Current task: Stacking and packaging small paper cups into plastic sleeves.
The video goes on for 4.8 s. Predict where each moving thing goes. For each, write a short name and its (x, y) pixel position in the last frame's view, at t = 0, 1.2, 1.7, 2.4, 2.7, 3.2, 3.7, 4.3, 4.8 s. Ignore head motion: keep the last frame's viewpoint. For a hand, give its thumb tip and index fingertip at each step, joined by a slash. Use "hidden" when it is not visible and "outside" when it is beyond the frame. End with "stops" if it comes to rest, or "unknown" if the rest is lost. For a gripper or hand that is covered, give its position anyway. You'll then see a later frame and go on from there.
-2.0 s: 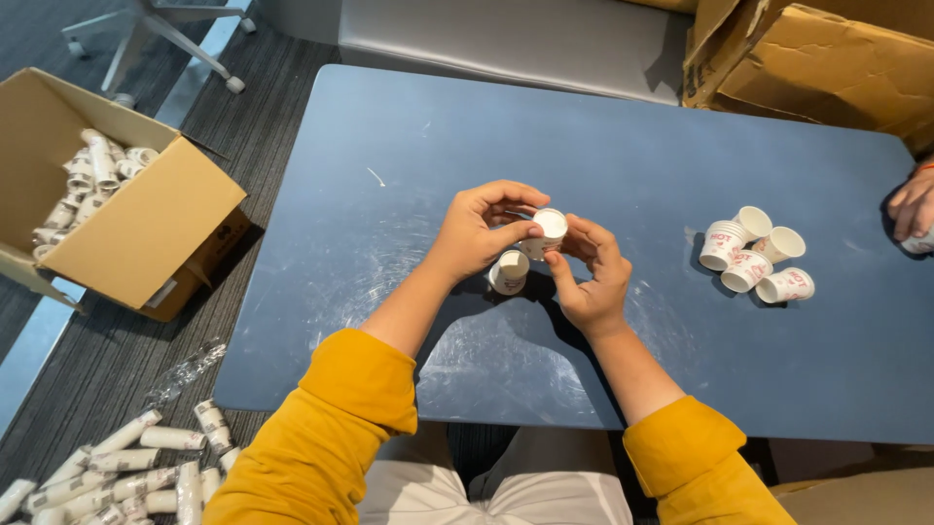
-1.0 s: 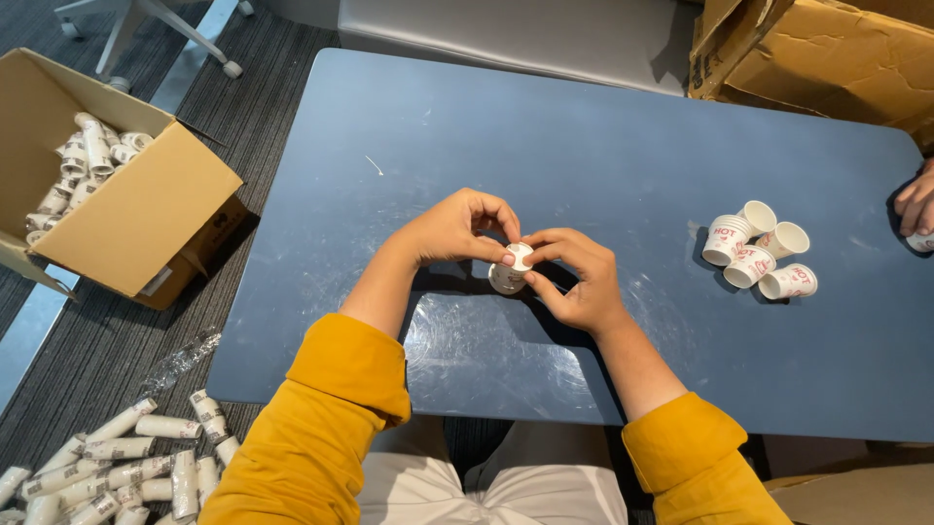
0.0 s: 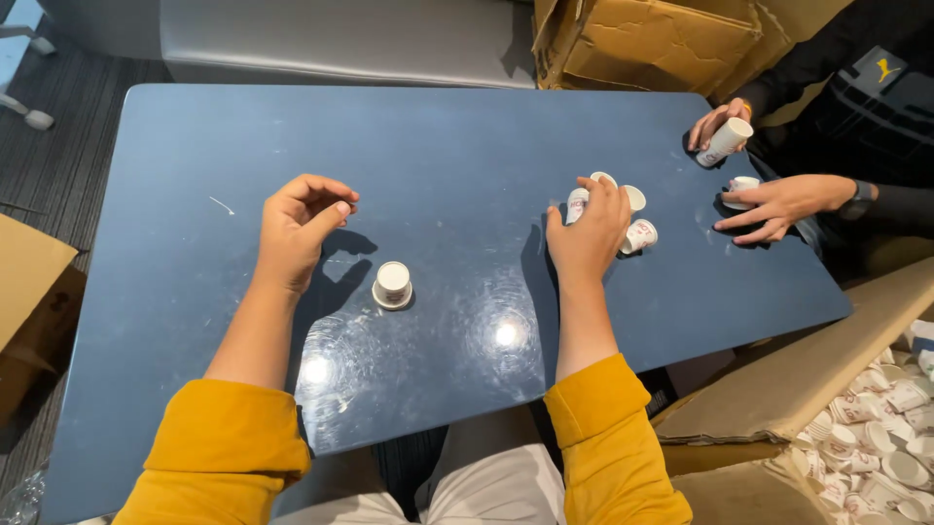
white paper cup with red print: hidden hidden hidden (357, 171) (384, 176) (448, 229) (421, 242) (415, 254) (407, 266)
white paper cup with red print: (578, 206) (470, 225) (470, 231) (539, 212) stops
left hand: (346, 205)/(345, 192) (445, 240)/(436, 225) (440, 236)/(437, 239) (330, 178)/(346, 183) (352, 182)/(367, 188) (414, 233)/(407, 231) (404, 250)/(414, 219) (407, 244)/(405, 232) (405, 250)/(397, 246)
right hand: (550, 210)/(576, 185) (475, 228)/(466, 203) (451, 248)/(456, 210) (518, 223)/(544, 194) (503, 214)/(542, 180) (438, 245)/(458, 191) (422, 263)/(435, 216) (421, 265)/(416, 221) (416, 276)/(407, 237)

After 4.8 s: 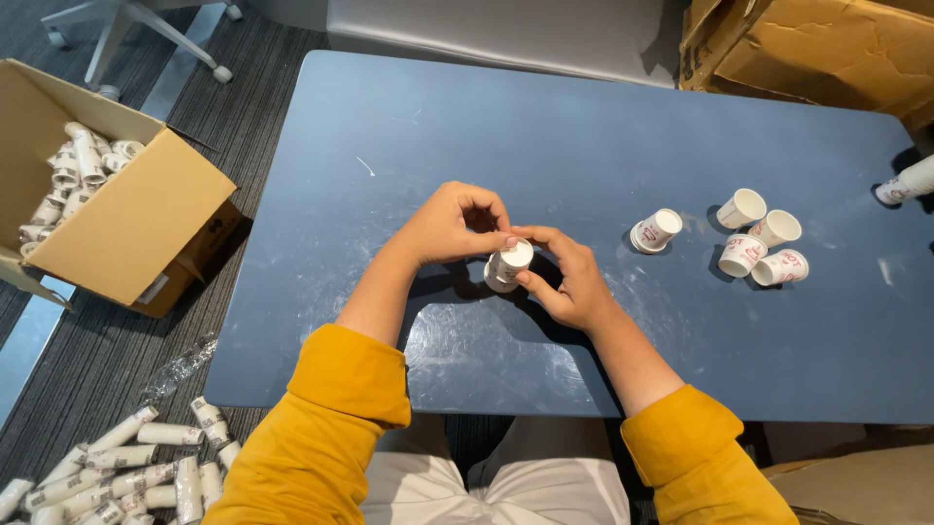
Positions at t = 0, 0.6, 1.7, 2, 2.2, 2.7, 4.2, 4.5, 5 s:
stack of upside-down paper cups: (501, 277) (501, 277) (502, 281) (522, 270) (513, 261) (507, 266) hidden (512, 272) (512, 272)
white paper cup with red print: (511, 261) (505, 271) (493, 281) (516, 260) (511, 252) (505, 260) hidden hidden hidden
white paper cup with red print: (655, 230) (655, 230) (655, 230) (655, 230) (655, 230) (655, 230) (593, 226) (628, 235) (594, 252)
white paper cup with red print: hidden hidden hidden hidden hidden hidden (563, 225) (554, 201) (582, 230)
left hand: (512, 245)/(504, 239) (507, 260)/(492, 252) (480, 312)/(508, 253) (510, 277)/(521, 236) (506, 265)/(515, 241) (494, 276)/(511, 250) (559, 254)/(556, 210) (544, 231)/(532, 188) (560, 252)/(558, 206)
right hand: (518, 272)/(517, 232) (505, 295)/(505, 255) (517, 277)/(518, 256) (517, 276)/(532, 260) (515, 287)/(521, 246) (577, 244)/(571, 223) (599, 223)/(596, 199) (631, 220)/(627, 203) (554, 251)/(568, 207)

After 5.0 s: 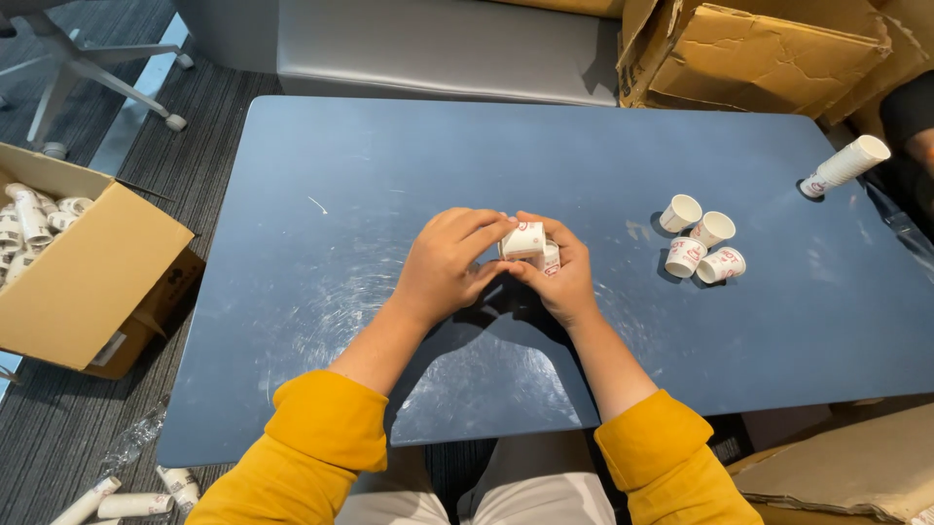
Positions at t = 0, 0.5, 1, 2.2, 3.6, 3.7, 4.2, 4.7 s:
white paper cup with red print: (547, 260) (593, 247) (578, 238) (499, 244) (475, 281) stops
white paper cup with red print: (522, 241) (564, 234) (571, 238) (571, 238) (571, 238) (571, 238) (564, 229) (503, 236)
left hand: (513, 263)/(507, 219) (461, 212)/(437, 187) (463, 209)/(446, 196) (486, 270)/(489, 217) (471, 273)/(471, 270) (471, 276)/(471, 271) (452, 242)/(458, 237) (501, 261)/(489, 222)
right hand: (510, 262)/(521, 219) (559, 243)/(580, 227) (592, 225)/(589, 211) (512, 246)/(520, 235) (487, 291)/(486, 282) (489, 291)/(487, 281) (563, 237)/(581, 212) (516, 247)/(531, 207)

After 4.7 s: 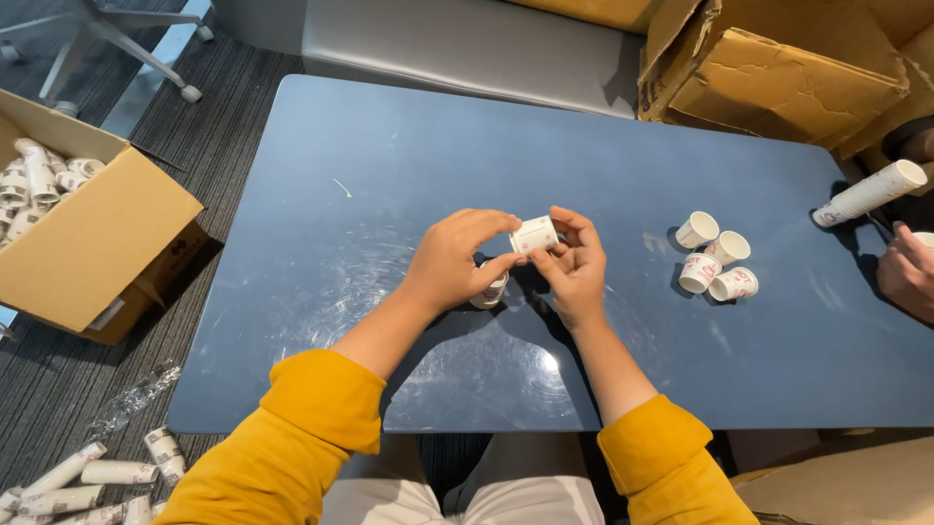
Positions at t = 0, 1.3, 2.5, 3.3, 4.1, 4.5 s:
white paper cup with red print: (533, 236) (494, 218) (499, 278) (491, 281) hidden hidden
white paper cup with red print: hidden (584, 253) (584, 253) (568, 233) (505, 264) (494, 284)
left hand: (524, 262)/(516, 222) (479, 226)/(487, 200) (494, 283)/(492, 273) (480, 232)/(488, 225) (490, 266)/(497, 251) (489, 275)/(490, 266)
right hand: (537, 249)/(554, 212) (538, 254)/(560, 217) (513, 284)/(512, 275) (554, 245)/(591, 208) (509, 277)/(515, 249) (501, 294)/(507, 277)

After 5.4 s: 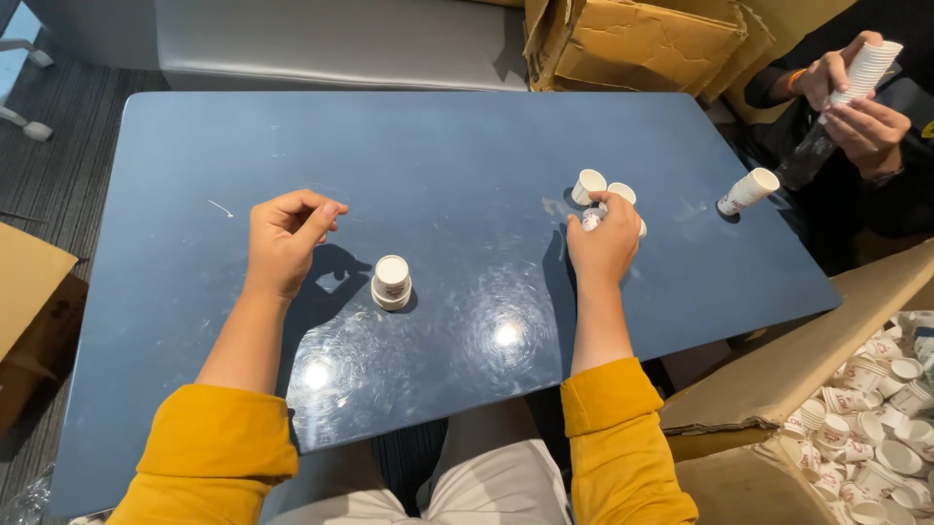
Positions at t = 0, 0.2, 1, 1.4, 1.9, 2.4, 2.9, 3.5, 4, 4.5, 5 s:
white paper cup with red print: (594, 219) (583, 216) (424, 236) (399, 229) (420, 218) (390, 240) (393, 248) (386, 263) (378, 266) (378, 266) hidden
white paper cup with red print: (641, 227) (641, 227) (641, 227) (641, 227) (641, 227) (641, 227) (641, 227) (641, 227) (641, 252) (441, 198) (397, 213)
left hand: (331, 203)/(336, 211) (329, 201)/(337, 208) (426, 259)/(427, 208) (403, 250)/(406, 204) (419, 254)/(406, 206) (390, 224)/(378, 221) (391, 232)/(377, 231) (392, 254)/(387, 241) (357, 219)/(355, 211) (373, 227)/(369, 186) (392, 242)/(389, 189)
right hand: (572, 218)/(593, 197) (577, 224)/(584, 198) (462, 214)/(457, 218) (421, 252)/(431, 217) (443, 229)/(449, 203) (413, 248)/(419, 216) (411, 255)/(405, 231) (412, 263)/(400, 241) (623, 247)/(658, 225) (447, 206)/(455, 168) (425, 213)/(420, 179)

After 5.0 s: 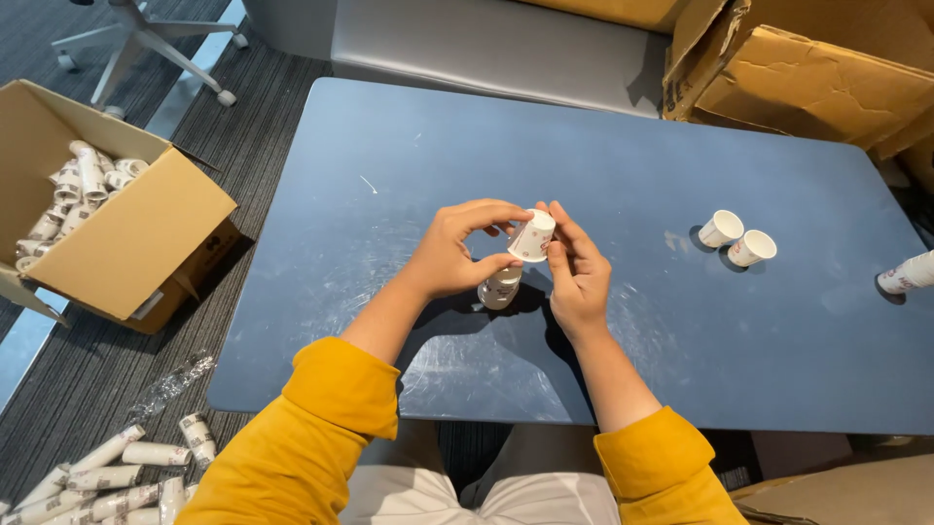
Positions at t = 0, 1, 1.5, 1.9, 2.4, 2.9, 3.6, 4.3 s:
white paper cup with red print: (533, 236) (518, 263) (516, 275) (515, 269) (515, 269) (515, 269) hidden hidden
white paper cup with red print: (719, 229) (719, 229) (719, 229) (719, 229) (725, 222) (561, 219) (541, 241) (528, 251)
left hand: (518, 262)/(529, 212) (503, 255)/(504, 246) (502, 276)/(497, 272) (467, 228)/(472, 223) (509, 271)/(516, 243) (522, 253)/(527, 198) (535, 250)/(551, 212) (515, 261)/(533, 233)
right hand: (552, 241)/(555, 207) (526, 261)/(532, 245) (524, 280)/(526, 276) (633, 228)/(644, 213) (717, 231)/(725, 218) (586, 228)/(598, 211) (552, 268)/(565, 238) (539, 266)/(547, 236)

